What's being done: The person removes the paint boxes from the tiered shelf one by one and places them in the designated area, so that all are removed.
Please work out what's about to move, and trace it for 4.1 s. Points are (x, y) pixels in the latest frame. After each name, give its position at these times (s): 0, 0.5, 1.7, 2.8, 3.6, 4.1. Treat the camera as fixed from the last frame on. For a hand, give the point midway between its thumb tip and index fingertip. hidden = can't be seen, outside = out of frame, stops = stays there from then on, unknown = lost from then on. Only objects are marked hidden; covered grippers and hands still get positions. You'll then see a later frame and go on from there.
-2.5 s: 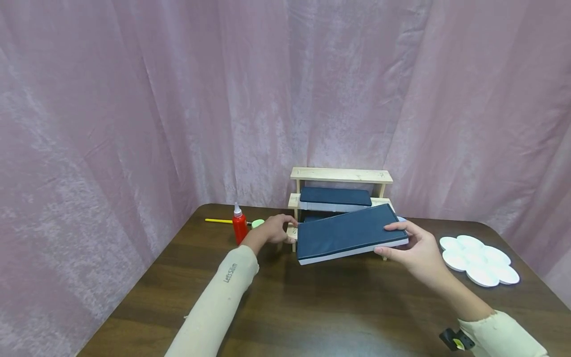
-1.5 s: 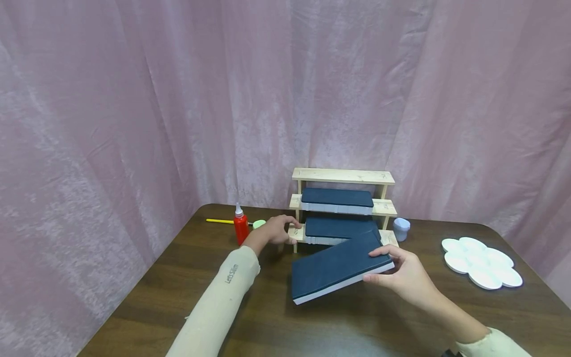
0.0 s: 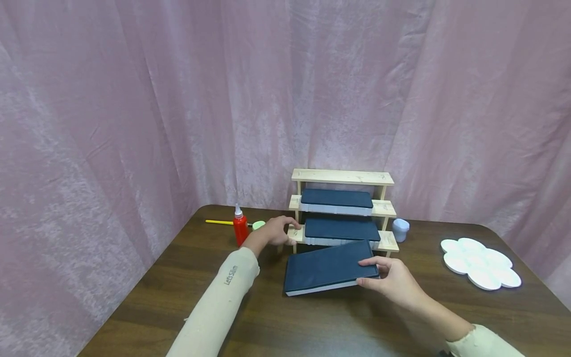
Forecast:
right hand: (354, 271) (355, 272) (357, 283) (359, 284) (366, 258) (368, 238)

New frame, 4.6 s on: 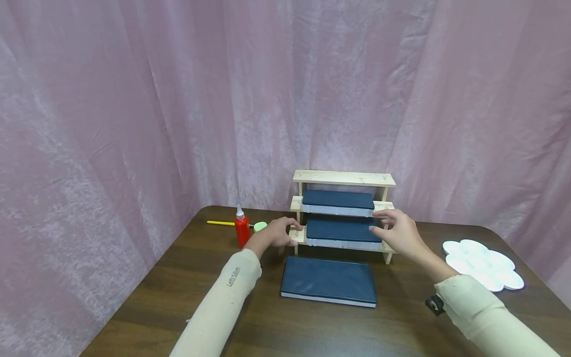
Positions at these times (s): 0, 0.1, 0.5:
right hand: (368, 221) (368, 218) (362, 209)

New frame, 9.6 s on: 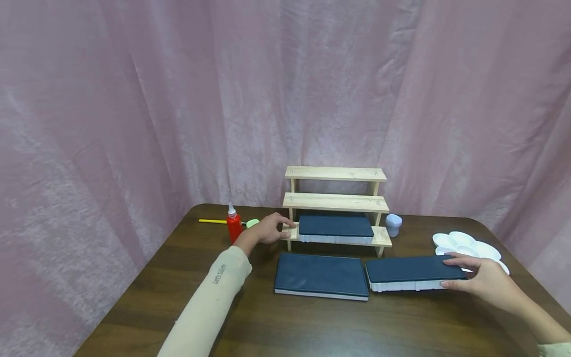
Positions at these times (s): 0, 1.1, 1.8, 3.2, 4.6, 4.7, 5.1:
narrow dark blue paint box: (416, 273) (414, 277) (411, 278) (400, 277) stops
right hand: (438, 271) (435, 281) (432, 277) (382, 241) (352, 230) stops

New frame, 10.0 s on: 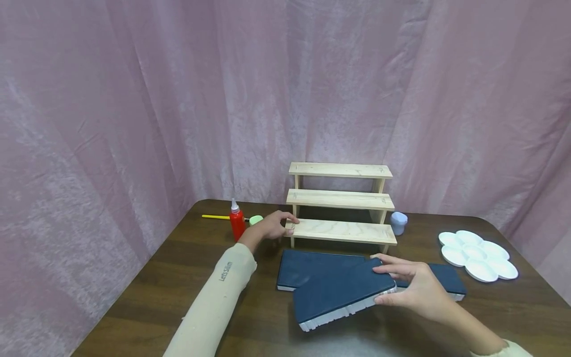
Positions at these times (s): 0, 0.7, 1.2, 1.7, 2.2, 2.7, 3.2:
narrow dark blue paint box: (344, 294) (340, 300) (339, 304) (340, 309) (341, 309) stops
right hand: (371, 282) (366, 289) (365, 297) (369, 307) (370, 312) (370, 316) (371, 321)

